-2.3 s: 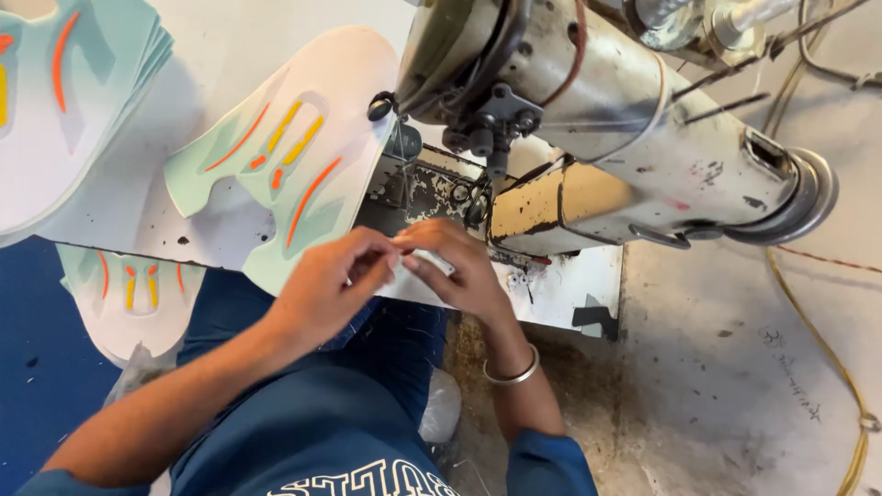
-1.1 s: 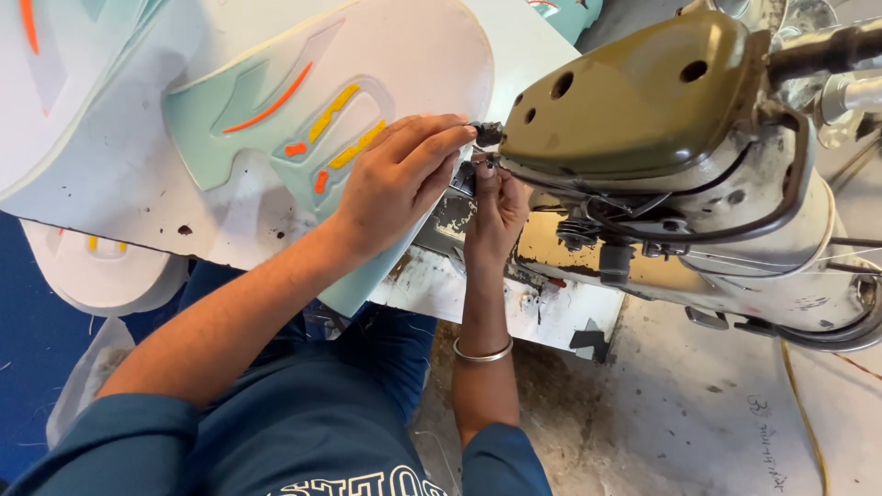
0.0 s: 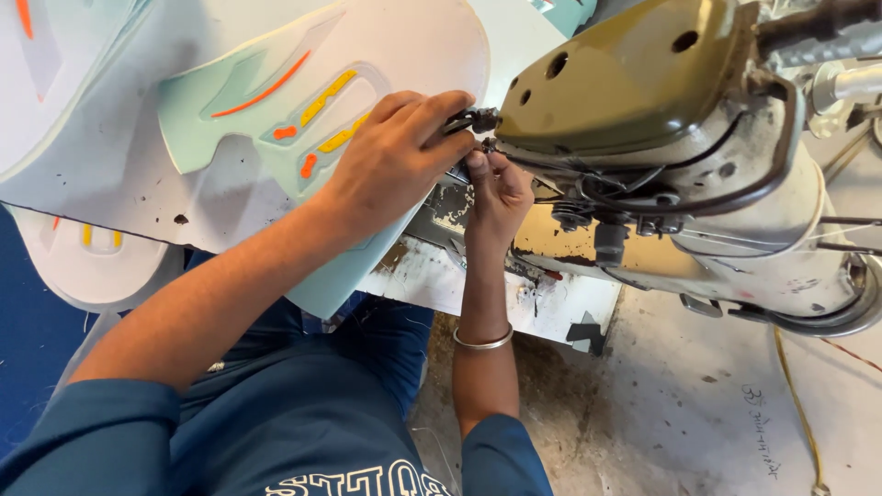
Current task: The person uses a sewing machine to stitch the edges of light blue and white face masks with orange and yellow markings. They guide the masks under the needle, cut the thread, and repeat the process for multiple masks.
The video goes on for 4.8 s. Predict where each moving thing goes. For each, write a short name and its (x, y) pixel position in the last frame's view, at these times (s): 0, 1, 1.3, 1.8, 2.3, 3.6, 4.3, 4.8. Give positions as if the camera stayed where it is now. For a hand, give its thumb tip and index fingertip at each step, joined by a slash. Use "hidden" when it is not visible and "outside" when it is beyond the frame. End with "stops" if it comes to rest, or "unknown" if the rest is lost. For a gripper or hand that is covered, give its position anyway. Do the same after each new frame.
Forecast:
light blue and white mask panel: (335, 117) (346, 139) (356, 138) (362, 137) (358, 142) (419, 76) (439, 43) (437, 39)
left hand: (451, 155)/(465, 138) (424, 145)/(437, 126) (423, 140)/(438, 118) (431, 138)/(442, 114) (432, 132)/(442, 110) (426, 168)/(434, 79) (456, 115)/(443, 34) (501, 72)/(478, 91)
right hand: (478, 159)/(477, 156) (408, 218)/(391, 218) (449, 209)/(424, 212) (512, 133)/(491, 150) (384, 256)/(376, 231) (447, 243)/(461, 226) (473, 244)/(477, 233) (849, 331)/(866, 326)

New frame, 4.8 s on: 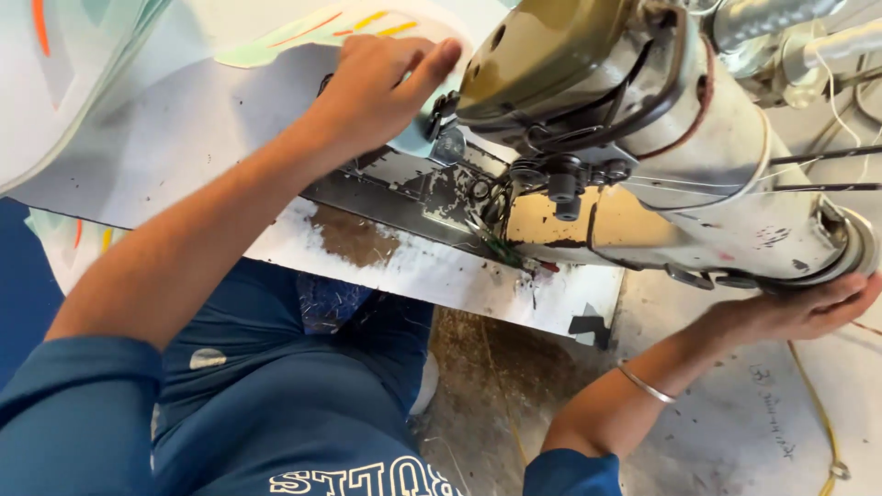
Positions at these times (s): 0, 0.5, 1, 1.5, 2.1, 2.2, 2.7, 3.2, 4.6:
light blue and white mask panel: (386, 30) (365, 30) (359, 27) outside (371, 12) stops
green thread snips: (496, 245) (496, 245) (496, 245) (496, 245) (496, 245) (496, 245) (496, 245) (496, 245) (433, 191)
metal bobbin cover: hidden hidden hidden (387, 112) (393, 121) (394, 123) (401, 133) (334, 178) hidden
sewing machine handwheel: (843, 251) outside (859, 239) stops
left hand: (454, 55)/(439, 80) outside/(538, 1) (393, 101)/(380, 86) (368, 47)/(378, 50) (425, 144)/(419, 79) (426, 133)/(433, 78) (386, 146)/(394, 132) (345, 172)/(331, 161) (361, 144)/(356, 116)
right hand: (862, 283)/(881, 277) outside (437, 94)/(425, 83) (419, 84)/(419, 78) (393, 231)/(396, 238) (397, 226)/(400, 235) (400, 224)/(404, 236) (437, 225)/(445, 221) (452, 202)/(446, 187)

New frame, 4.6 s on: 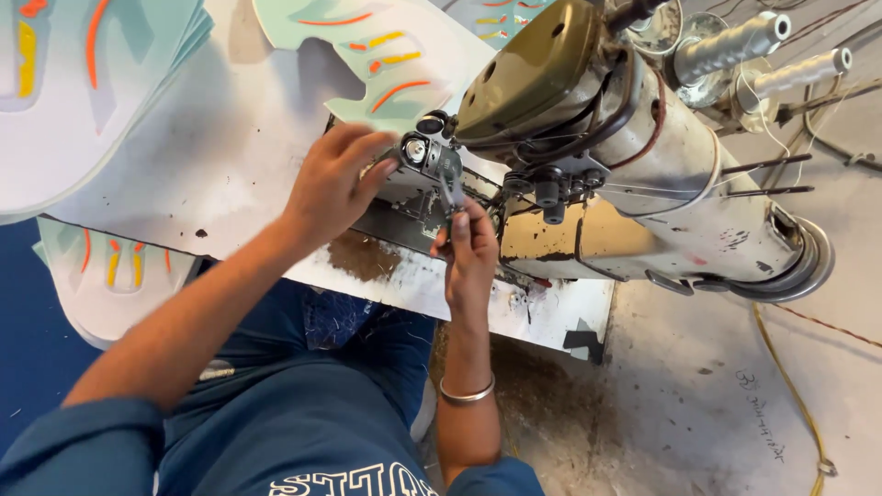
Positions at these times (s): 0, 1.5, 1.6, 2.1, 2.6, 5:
green thread snips: (453, 204) (434, 227) (437, 210) (422, 203) (438, 199) (464, 203)
left hand: (387, 162)/(384, 137) (404, 134)/(411, 134) (403, 115)/(406, 116) (369, 123)/(378, 116) (451, 102)/(447, 93) (390, 180)/(402, 154)
right hand: (463, 216)/(457, 202) (420, 216)/(420, 204) (420, 207)/(425, 187) (408, 199)/(419, 158) (427, 197)/(439, 169) (462, 203)/(478, 186)

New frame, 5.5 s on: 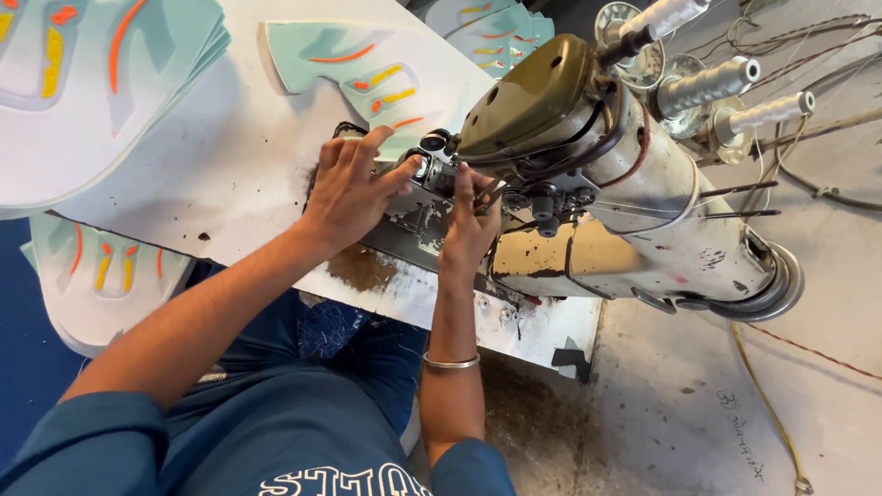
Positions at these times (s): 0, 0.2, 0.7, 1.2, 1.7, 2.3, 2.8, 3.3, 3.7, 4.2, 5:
light blue and white mask panel: (389, 87) (389, 87) (389, 87) (389, 87) (389, 87) (389, 87) (389, 87) (389, 87) (376, 100) (370, 124) (394, 129)
green thread snips: (487, 197) (485, 196) (468, 191) (493, 247) (410, 313) (470, 290) (480, 283) (482, 266) (487, 267) (484, 257) (484, 257)
metal bobbin cover: hidden hidden hidden hidden (361, 209) (439, 154) (443, 161) (448, 168) stops
left hand: (400, 186)/(420, 163) (405, 187)/(419, 163) (402, 184)/(418, 159) (418, 156)/(420, 127) (337, 240)/(364, 215) (431, 151)/(428, 133) (431, 167)/(432, 146) (435, 143)/(425, 105) (431, 175)/(443, 134) (410, 202)/(416, 157) (420, 210)/(429, 154)
right hand: (463, 179)/(460, 178) (465, 182)/(465, 185) (440, 173)/(449, 170) (501, 220)/(493, 224) (419, 309)/(422, 287) (442, 283)/(447, 285) (448, 274)/(456, 280) (445, 271)/(468, 263) (455, 269)/(469, 267) (529, 179)/(528, 168) (480, 212)/(480, 205)

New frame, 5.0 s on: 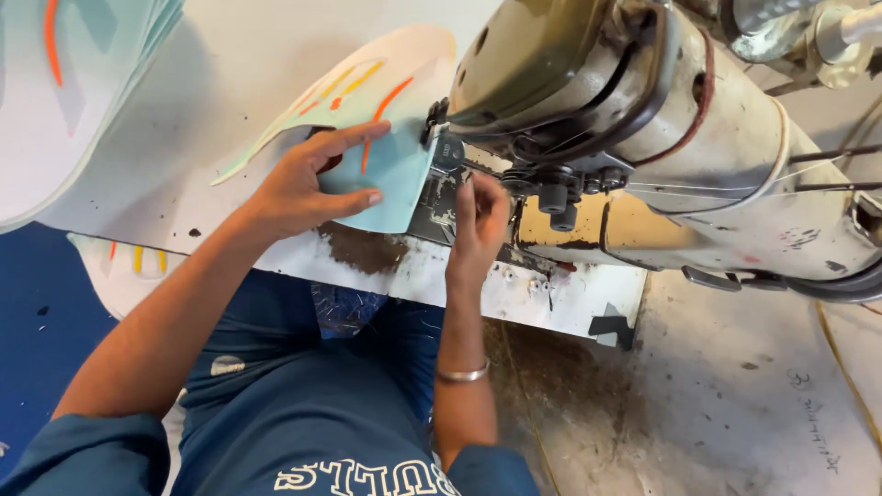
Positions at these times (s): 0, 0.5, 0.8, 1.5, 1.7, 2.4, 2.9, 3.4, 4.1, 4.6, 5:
light blue and white mask panel: (349, 99) (368, 72) (333, 50) (314, 55) (314, 55) (314, 55) (314, 55) (314, 55) (314, 55) (335, 64) hidden
light blue and white mask panel: hidden hidden hidden (14, 75) (9, 67) (269, 248) (314, 272) (300, 284) (304, 268) (287, 268) (279, 251)
left hand: (376, 203)/(383, 130) (400, 165)/(409, 87) (394, 137)/(391, 58) outside outside (208, 289)/(192, 258) (283, 269)/(178, 229) (356, 211)/(365, 181) (376, 198)/(387, 170) (366, 200)/(381, 174) (357, 200)/(370, 169)
right hand: (465, 192)/(469, 181) (471, 260)/(469, 248) (476, 257)/(485, 252) (400, 304)/(407, 299) (329, 299)/(336, 289) (389, 271)/(388, 227) (410, 247)/(404, 232) (382, 224)/(360, 213) (615, 299)/(648, 312) (455, 161)/(449, 135) (443, 74)/(457, 31)

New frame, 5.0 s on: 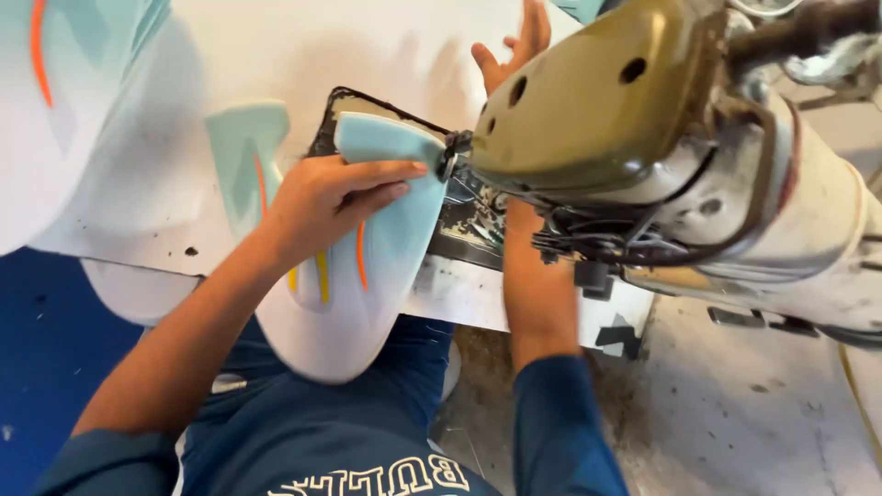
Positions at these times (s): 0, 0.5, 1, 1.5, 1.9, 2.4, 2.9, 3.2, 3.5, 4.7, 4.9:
light blue and white mask panel: (320, 251) (311, 232) (311, 174) (339, 111) (340, 74) (256, 145) (321, 182) (338, 153) (344, 121) (385, 47) (385, 47)
left hand: (397, 202)/(412, 172) (248, 244)/(232, 218) (258, 223)/(241, 184) (282, 153)/(259, 119) (265, 114)/(256, 105) (274, 267)/(264, 249) (282, 289)/(296, 266) (330, 303)/(315, 264) (366, 258)/(356, 214) (140, 103)/(40, 42) outside
right hand: (476, 75)/(494, 32) (408, 262)/(400, 228) (418, 239)/(405, 208) (427, 231)/(410, 216) (436, 224)/(410, 228) (442, 218)/(414, 232) (428, 227)/(409, 212) (432, 225)/(409, 204) (430, 223)/(406, 208) (443, 291)/(425, 294) (424, 303)/(412, 301)

